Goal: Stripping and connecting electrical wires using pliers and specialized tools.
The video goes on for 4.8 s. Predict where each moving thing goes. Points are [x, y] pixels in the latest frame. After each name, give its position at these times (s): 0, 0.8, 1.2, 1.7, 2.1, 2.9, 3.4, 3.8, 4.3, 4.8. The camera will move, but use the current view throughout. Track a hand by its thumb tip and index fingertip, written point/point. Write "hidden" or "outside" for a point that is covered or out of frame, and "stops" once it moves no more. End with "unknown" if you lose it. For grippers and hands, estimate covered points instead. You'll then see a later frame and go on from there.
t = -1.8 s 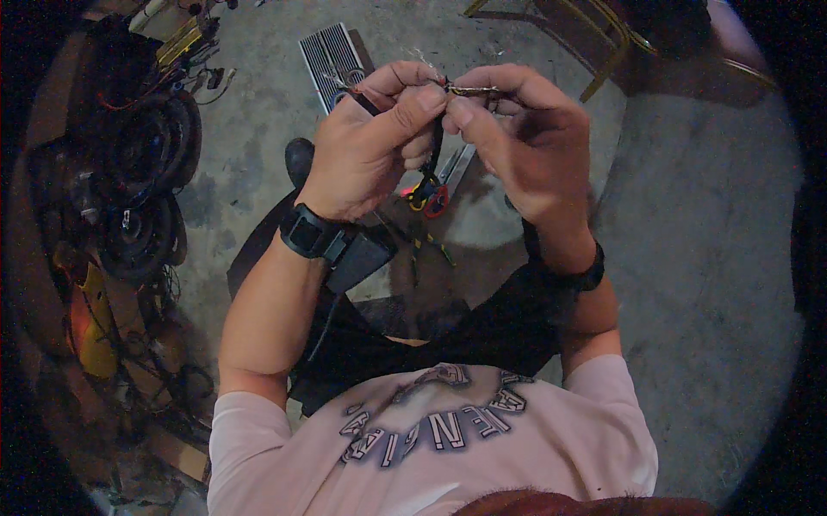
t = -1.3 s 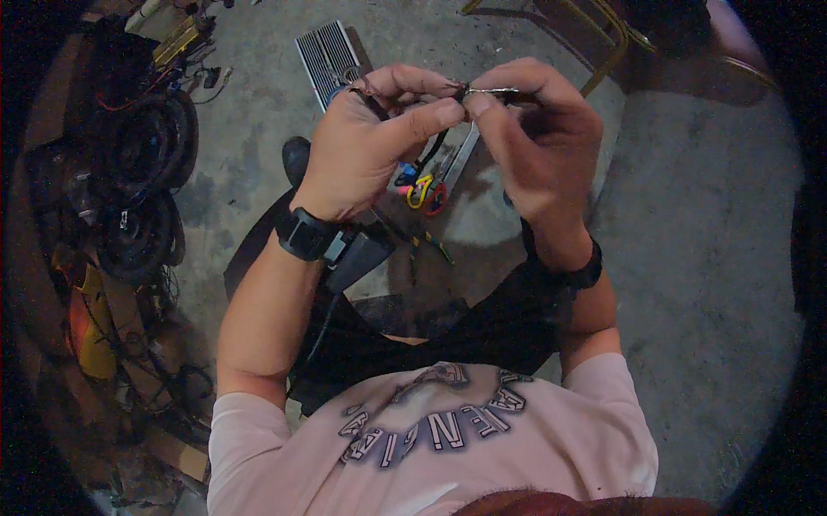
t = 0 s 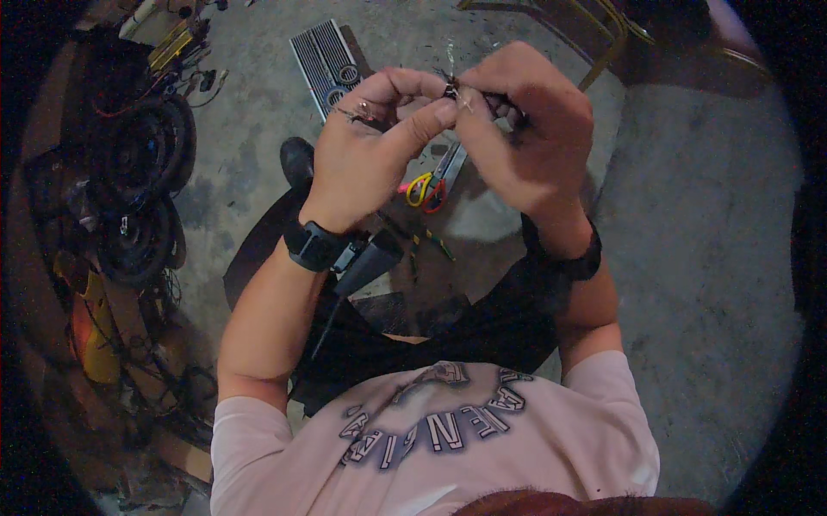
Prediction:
black cable with blue connector: [488, 101] [430, 145] [423, 138] [437, 80] [446, 86] [433, 74] [430, 121] [427, 83] [411, 97] [403, 82]
black cable with yellow connector: [367, 119] [360, 118] [356, 112] [367, 120] [373, 123] [360, 113] [347, 104] [353, 123] [358, 119] [326, 101]
left hand: [446, 109]/[447, 93] [427, 93]/[435, 92] [422, 87]/[429, 90] [432, 93]/[431, 86] [438, 103]/[436, 92] [424, 92]/[422, 80] [417, 86]/[421, 74] [419, 95]/[423, 73] [402, 81]/[402, 69] [392, 61]/[383, 54]
right hand: [459, 98]/[473, 87] [447, 102]/[466, 100] [439, 103]/[453, 87] [456, 84]/[455, 80] [465, 89]/[459, 94] [445, 88]/[447, 84] [438, 94]/[447, 79] [436, 93]/[449, 78] [418, 97]/[436, 82] [417, 85]/[432, 74]

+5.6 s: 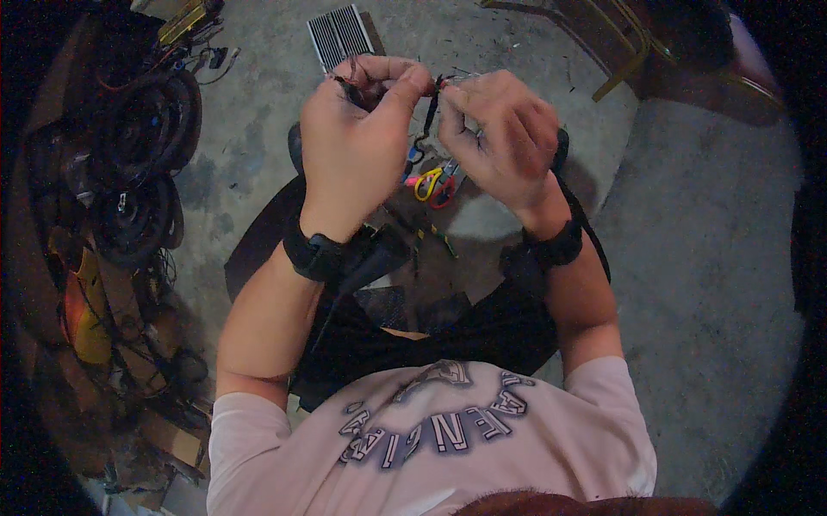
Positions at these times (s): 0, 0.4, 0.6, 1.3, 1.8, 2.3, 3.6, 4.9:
green and yellow pliers: [434, 232] [434, 232] [434, 232] [434, 232] [434, 232] [432, 213] [230, 8] [470, 146]
black cable with blue connector: [429, 119] [425, 85] [414, 67] [404, 104] [380, 96] [360, 90] [327, 4] [408, 52]
black cable with yellow connector: [355, 94] [348, 96] [336, 78] hidden hidden [299, 109] [272, 38] [340, 64]
left hand: [420, 77]/[412, 75] [416, 67]/[406, 69] [401, 48]/[394, 48] [416, 32]/[424, 37] [351, 10]/[364, 24] [359, 86]/[368, 83] [311, 8]/[325, 12] [390, 63]/[395, 55]
right hand: [440, 111]/[449, 106] [435, 89]/[444, 83] [433, 69]/[437, 78] outside/[459, 3] [455, 150]/[461, 148] [444, 223]/[446, 218] [454, 92]/[430, 95] [586, 187]/[419, 191]

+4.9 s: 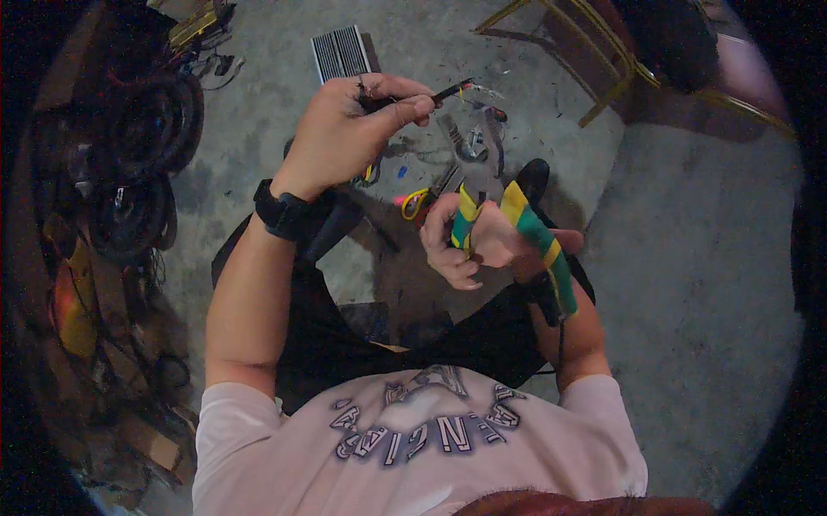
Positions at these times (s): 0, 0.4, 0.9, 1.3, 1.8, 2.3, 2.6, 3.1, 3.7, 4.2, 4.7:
green and yellow pliers: [491, 200] [484, 214] [467, 219] [449, 212] [459, 182] [476, 168] [478, 172] [475, 171] [470, 170] [473, 149] [474, 144]
black cable with blue connector: [434, 99] [426, 102] [416, 90] [419, 88] [410, 85] [412, 91] [426, 100] [431, 113] stops
black cable with yellow connector: [370, 102] [360, 108] [352, 100] [356, 98] [350, 96] [351, 101] [364, 108] [374, 116] [372, 120] stops
left hand: [418, 108]/[421, 100] [410, 115]/[413, 106] [405, 104]/[405, 96] [405, 97]/[412, 91] [400, 97]/[401, 89] [399, 101]/[400, 95] [407, 109]/[411, 102] [418, 121]/[419, 111] [411, 127]/[414, 118] stops
right hand: [582, 238]/[432, 234] [487, 245]/[427, 238] [517, 298]/[435, 247] [517, 290]/[410, 222] [460, 243]/[427, 191] [485, 215]/[452, 169] [487, 220]/[454, 187] [489, 223]/[451, 189] [483, 214]/[459, 185] [484, 185]/[479, 147] [495, 175]/[493, 135]

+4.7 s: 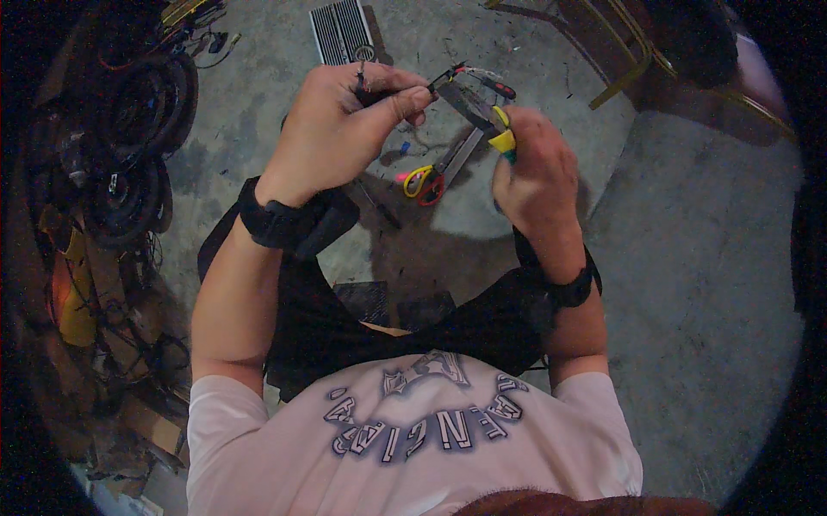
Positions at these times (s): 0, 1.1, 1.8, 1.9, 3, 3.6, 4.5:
green and yellow pliers: [488, 125] [480, 145] [481, 129] [481, 127] [474, 132] [474, 140] [470, 122]
black cable with blue connector: [433, 86] [435, 89] [428, 83] [429, 84] [421, 86] [422, 84] [410, 80]
black cable with yellow connector: [364, 95] [374, 95] [359, 94] [359, 94] [352, 90] [355, 88] [344, 85]
left hand: [419, 99]/[422, 93] [422, 100]/[424, 89] [414, 97]/[420, 90] [416, 98]/[419, 91] [408, 100]/[406, 100] [411, 95]/[406, 90] [398, 92]/[394, 87]
right hand: [506, 156]/[505, 112] [493, 185]/[465, 162] [485, 160]/[481, 124] [489, 160]/[486, 123] [484, 167]/[472, 126] [485, 183]/[456, 143] [477, 157]/[471, 122]

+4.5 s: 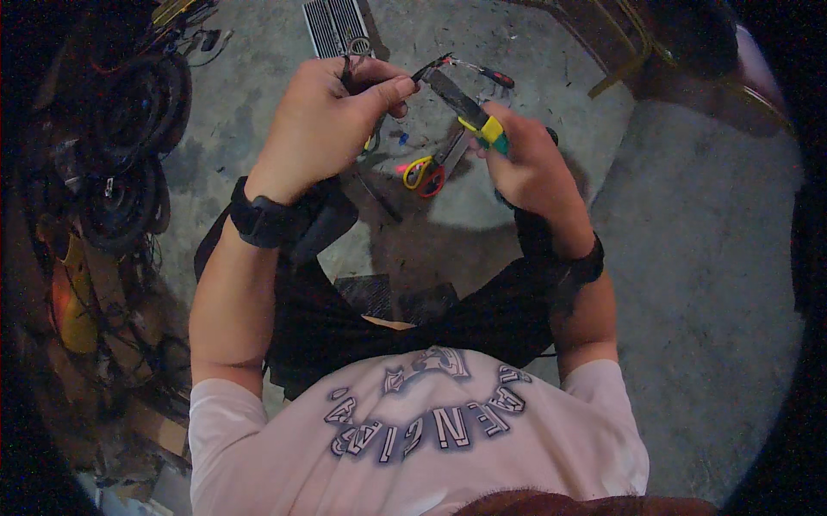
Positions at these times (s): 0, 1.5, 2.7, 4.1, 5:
green and yellow pliers: [476, 119] [558, 207] [497, 432] [476, 420] [488, 405]
black cable with blue connector: [417, 77] [494, 192] [449, 417] [423, 414] [433, 411]
black cable with yellow connector: [350, 83] [364, 128] [306, 333] [342, 419] [383, 418]
left hand: [406, 90]/[401, 85] [474, 179]/[475, 130] [330, 346]/[349, 320] [358, 430]/[383, 409] [424, 431]/[435, 404]
right hand: [483, 153]/[477, 119] [487, 211]/[500, 190] [459, 433]/[457, 415] [425, 425]/[435, 407] [434, 413]/[442, 395]

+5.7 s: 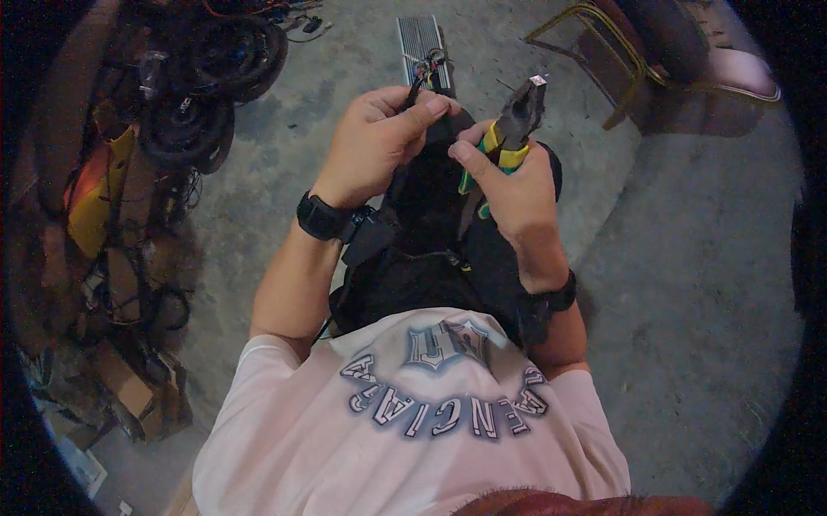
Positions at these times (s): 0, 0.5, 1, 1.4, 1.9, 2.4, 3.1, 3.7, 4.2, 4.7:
green and yellow pliers: [505, 144] [509, 129] [481, 120] [493, 120] [500, 134] [478, 131] [499, 136] [494, 102] [445, 100] [478, 95]
black cable with blue connector: [454, 132] [451, 125] [460, 132] [466, 133] [455, 138] [448, 128] [453, 133] [444, 113] [422, 148] [441, 120]
black cable with yellow connector: [410, 99] [388, 100] [400, 92] [395, 248] [384, 248] [388, 248] [377, 245] [235, 255] [275, 232] [321, 187]
left hand: [439, 98]/[450, 110] [419, 98]/[430, 110] [424, 94]/[424, 110] [407, 88]/[418, 94] [389, 95]/[404, 104] [394, 92]/[409, 105] [391, 96]/[409, 108] [159, 115]/[194, 111] [275, 91]/[303, 94] [364, 41]/[380, 43]
right hand: [461, 143]/[465, 143] [467, 125]/[476, 123] [495, 143]/[492, 106] [478, 129]/[487, 114] [465, 128]/[480, 121] [452, 135]/[464, 120] [456, 143]/[465, 136] [441, 106]/[441, 99] [402, 89]/[422, 86] [438, 95]/[450, 87]

